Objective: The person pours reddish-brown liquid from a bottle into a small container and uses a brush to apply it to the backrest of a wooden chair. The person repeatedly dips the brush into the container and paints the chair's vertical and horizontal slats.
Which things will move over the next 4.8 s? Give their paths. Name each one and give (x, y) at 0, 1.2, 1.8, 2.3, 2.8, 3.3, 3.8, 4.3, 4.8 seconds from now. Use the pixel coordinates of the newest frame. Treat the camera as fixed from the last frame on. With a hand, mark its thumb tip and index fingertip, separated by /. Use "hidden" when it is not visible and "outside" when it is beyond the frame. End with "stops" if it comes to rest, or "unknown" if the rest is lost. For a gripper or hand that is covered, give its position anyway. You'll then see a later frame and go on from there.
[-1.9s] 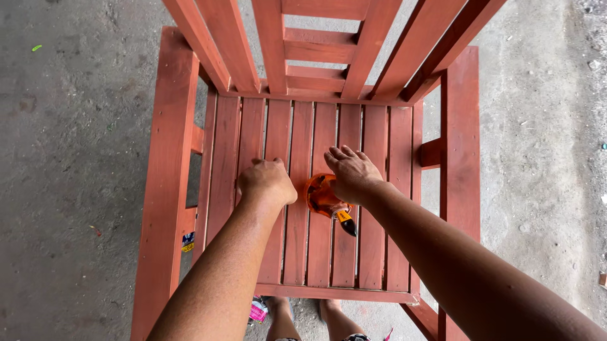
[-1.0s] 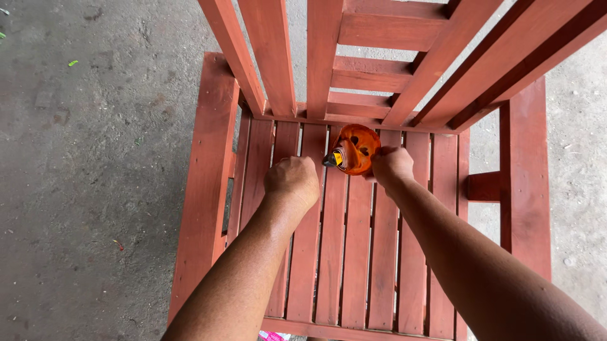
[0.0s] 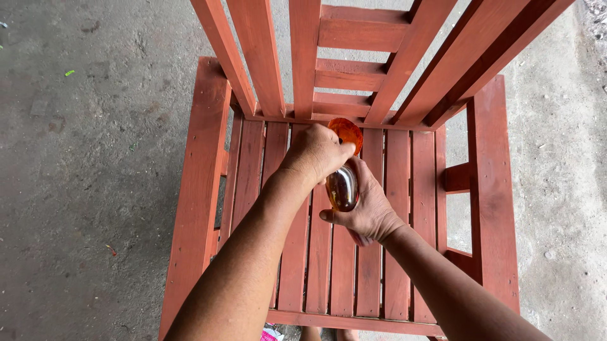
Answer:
glass bottle of varnish: (345, 192) (360, 187) (379, 184) (383, 186) (379, 187) (381, 197) stops
left hand: (347, 148)/(336, 161) (369, 119)/(377, 115) (386, 149)/(375, 133) (375, 149)/(375, 145) (345, 112)/(335, 149) (330, 117)/(320, 124) (326, 123)/(317, 128) (330, 124)/(323, 129) (331, 124)/(324, 127)
right hand: (323, 217)/(341, 158) (336, 200)/(366, 146) (359, 202)/(383, 147) (364, 206)/(384, 149) (364, 208)/(385, 153) (361, 207)/(384, 163) (358, 202)/(383, 173) stops

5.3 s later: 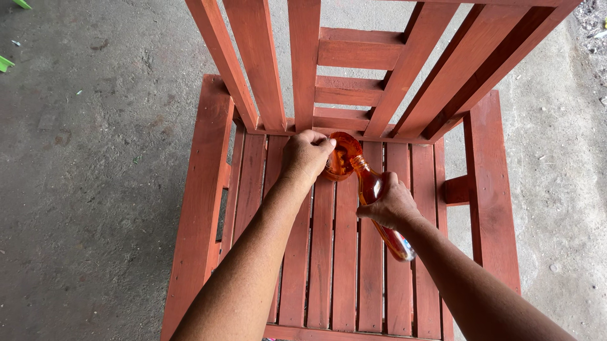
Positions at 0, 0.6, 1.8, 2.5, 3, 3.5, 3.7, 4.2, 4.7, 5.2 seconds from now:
orange cut-bottle plastic cup: (341, 156) (341, 156) (341, 156) (341, 156) (341, 156) (341, 156) (341, 156) (344, 152) (348, 153) (358, 163)
cloth-wrapped brush with yellow and black handle: (327, 154) (327, 154) (327, 154) (327, 154) (327, 154) (327, 154) (327, 154) (327, 164) (327, 166) (332, 170)
glass bottle of varnish: (382, 208) (366, 185) (375, 206) (379, 198) (377, 189) (389, 183) (397, 171) (403, 152) (401, 158) (400, 151)
silver bottle cap: hidden (354, 155) hidden (364, 151) (369, 157) (389, 151) (403, 141) (421, 132) (414, 141) (415, 131)
left hand: (332, 141)/(327, 143) (357, 159)/(355, 143) (364, 139)/(344, 153) (361, 170)/(371, 152) (373, 159)/(352, 162) (384, 157)/(408, 124) (298, 145)/(285, 97) (350, 190)/(311, 157) (354, 182)/(330, 160) (355, 199)/(339, 164)
right hand: (359, 217)/(383, 179) (354, 209)/(377, 154) (362, 226)/(356, 169) (363, 223)/(365, 159) (368, 220)/(377, 159) (365, 212)/(392, 153) (370, 193)/(404, 144) (377, 167)/(416, 138) (370, 178)/(420, 139) (386, 199)/(389, 184)

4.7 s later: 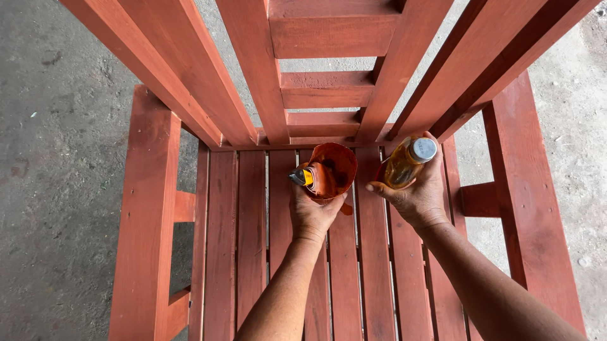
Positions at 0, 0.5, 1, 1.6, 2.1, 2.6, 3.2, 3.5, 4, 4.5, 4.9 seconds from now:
orange cut-bottle plastic cup: (331, 172) (344, 201) hidden hidden hidden hidden hidden hidden hidden hidden hidden
cloth-wrapped brush with yellow and black handle: (311, 177) (316, 188) (334, 159) hidden hidden hidden hidden hidden hidden hidden outside
glass bottle of varnish: (403, 166) (398, 152) stops
silver bottle cap: (423, 149) (421, 130) stops
left hand: (347, 193)/(315, 168) (349, 221)/(325, 177) (393, 244)/(333, 167) (500, 202)/(343, 54) unknown
right hand: (366, 190)/(424, 134) (388, 215)/(390, 194) (451, 166)/(399, 145) (570, 48)/(437, 55) unknown

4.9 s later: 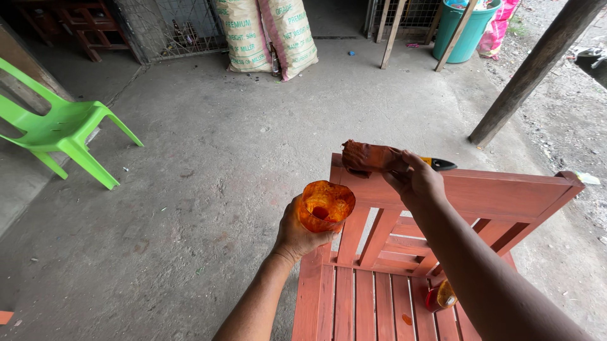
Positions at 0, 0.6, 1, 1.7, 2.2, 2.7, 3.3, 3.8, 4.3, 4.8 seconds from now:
orange cut-bottle plastic cup: (325, 207) (331, 210) (368, 210) (440, 210) (452, 208) (443, 204) (369, 197) (335, 187) (319, 191) (302, 191)
cloth-wrapped brush with yellow and black handle: (396, 160) (395, 154) (468, 164) outside (586, 183) (589, 167) (425, 166) (478, 161) (473, 166) (385, 136)
left hand: (339, 233)/(315, 194) (341, 237)/(318, 196) (382, 239)/(355, 198) (455, 243)/(427, 195) (464, 240)/(436, 193) (457, 238)/(428, 189) (389, 224)/(365, 185) (352, 213)/(324, 175) (337, 214)/(306, 178) (321, 214)/(293, 181)
right hand: (407, 153)/(399, 155) (399, 144)/(398, 146) (473, 155)/(471, 155) outside (580, 194)/(579, 182) (580, 164)/(581, 161) (413, 160)/(418, 160) (472, 158)/(479, 157) (467, 157)/(476, 158) (382, 127)/(384, 127)

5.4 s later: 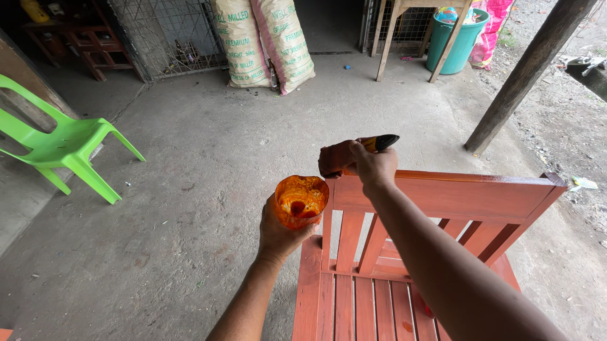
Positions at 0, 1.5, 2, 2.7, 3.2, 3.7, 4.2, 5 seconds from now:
orange cut-bottle plastic cup: (301, 202) (328, 198) (355, 200) (293, 201) (284, 198) (337, 198) (351, 198) (290, 195)
cloth-wrapped brush with yellow and black handle: (356, 152) (487, 205) (586, 236) (392, 212) (329, 228) (461, 226) (568, 238) (383, 226)
left hand: (316, 227)/(289, 193) (347, 220)/(316, 190) (374, 224)/(345, 191) (314, 222)/(283, 193) (307, 217)/(271, 190) (358, 220)/(324, 189) (372, 220)/(339, 189) (313, 215)/(279, 188)
right hand: (355, 142)/(359, 142) (485, 214)/(493, 202) (582, 238)/(595, 235) (368, 223)/(372, 217) (324, 243)/(321, 236) (459, 238)/(462, 229) (559, 243)/(566, 239) (361, 229)/(366, 226)

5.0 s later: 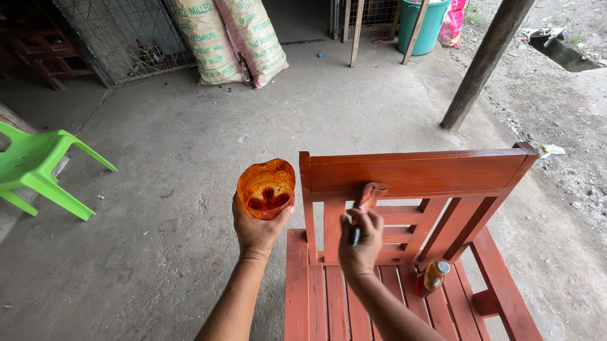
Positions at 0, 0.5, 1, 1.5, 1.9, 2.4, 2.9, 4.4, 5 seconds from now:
orange cut-bottle plastic cup: (266, 189) (267, 196) (312, 192) (353, 187) (355, 188) (311, 186) (264, 194) (296, 188) (339, 185)
cloth-wrapped brush with yellow and black handle: (363, 210) (316, 223) (387, 214) (479, 211) (530, 212) (426, 209) (337, 215) (370, 223) (463, 214)
left hand: (291, 207)/(252, 183) (293, 213)/(253, 190) (335, 211)/(297, 185) (377, 207)/(339, 181) (379, 208)/(341, 181) (335, 205)/(296, 180) (289, 212)/(248, 188) (321, 205)/(283, 181) (363, 205)/(325, 178)
right hand: (342, 216)/(347, 213) (313, 233)/(309, 230) (386, 221)/(386, 214) (478, 219)/(477, 213) (528, 215)/(527, 211) (418, 215)/(419, 209) (328, 220)/(327, 218) (371, 237)/(361, 236) (471, 230)/(459, 227)

